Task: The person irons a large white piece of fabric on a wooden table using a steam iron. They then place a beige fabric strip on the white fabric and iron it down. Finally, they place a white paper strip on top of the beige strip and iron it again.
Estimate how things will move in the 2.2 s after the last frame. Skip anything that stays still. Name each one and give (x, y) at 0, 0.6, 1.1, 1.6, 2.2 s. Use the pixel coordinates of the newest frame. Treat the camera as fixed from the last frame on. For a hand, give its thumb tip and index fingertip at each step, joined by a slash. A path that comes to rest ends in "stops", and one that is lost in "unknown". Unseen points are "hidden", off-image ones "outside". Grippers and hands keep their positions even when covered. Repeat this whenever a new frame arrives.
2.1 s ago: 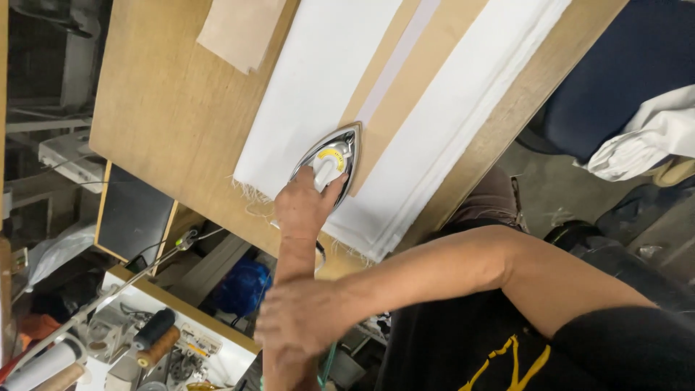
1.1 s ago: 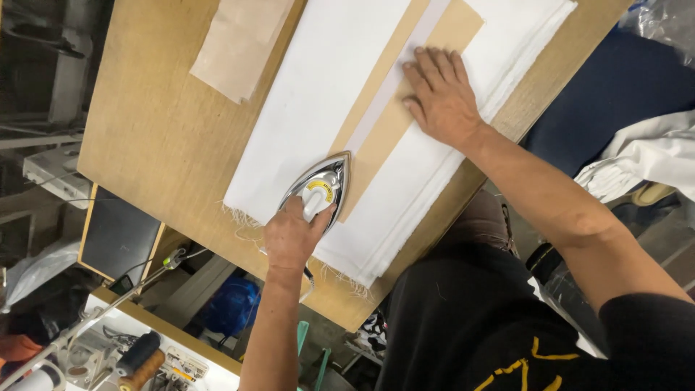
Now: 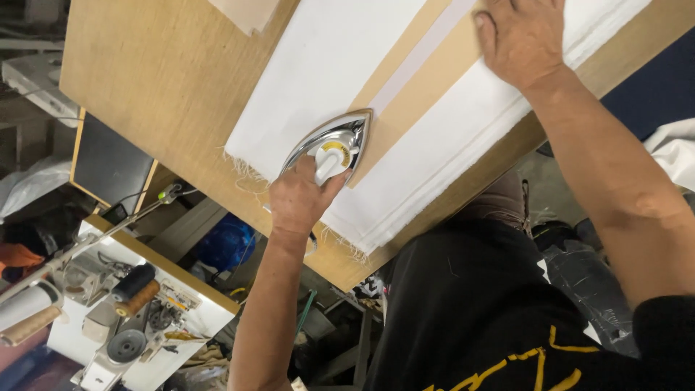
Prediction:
left hand: (348, 174)/(309, 172) (355, 169)/(315, 166) (357, 167)/(320, 159) (353, 165)/(317, 151) (357, 168)/(321, 160)
right hand: (486, 10)/(485, 16) (485, 11)/(484, 10) (485, 13)/outside (485, 11)/outside outside

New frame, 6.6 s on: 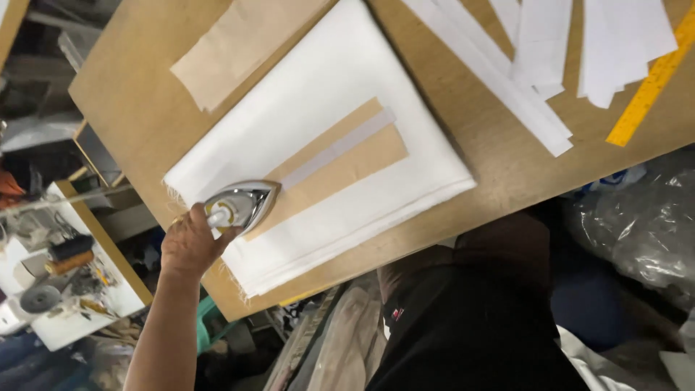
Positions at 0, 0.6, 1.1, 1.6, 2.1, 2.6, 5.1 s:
chrome iron with white handle: (233, 209) (220, 210) (208, 223) (210, 219) (224, 209) (236, 200) (209, 226)
left hand: (238, 235)/(200, 218) (232, 227)/(210, 216) (221, 242)/(196, 235) (222, 239)/(200, 234) (234, 230)/(213, 219) (247, 221)/(225, 208) (219, 241)/(201, 234)

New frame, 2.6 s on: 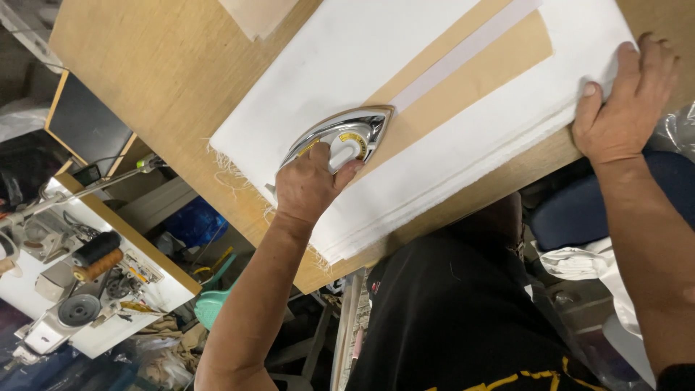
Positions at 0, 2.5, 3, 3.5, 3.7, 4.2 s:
chrome iron with white handle: (340, 144) (304, 184) (326, 173) (311, 177) (331, 165) (385, 127)
navy blue office chair: (592, 209) (592, 209) (582, 217) (561, 237) (569, 247) (569, 247)
left hand: (361, 168)/(324, 158) (322, 200)/(292, 195) (350, 185)/(315, 182) (323, 195)/(291, 185) (343, 180)/(310, 167) (399, 144)/(358, 131)

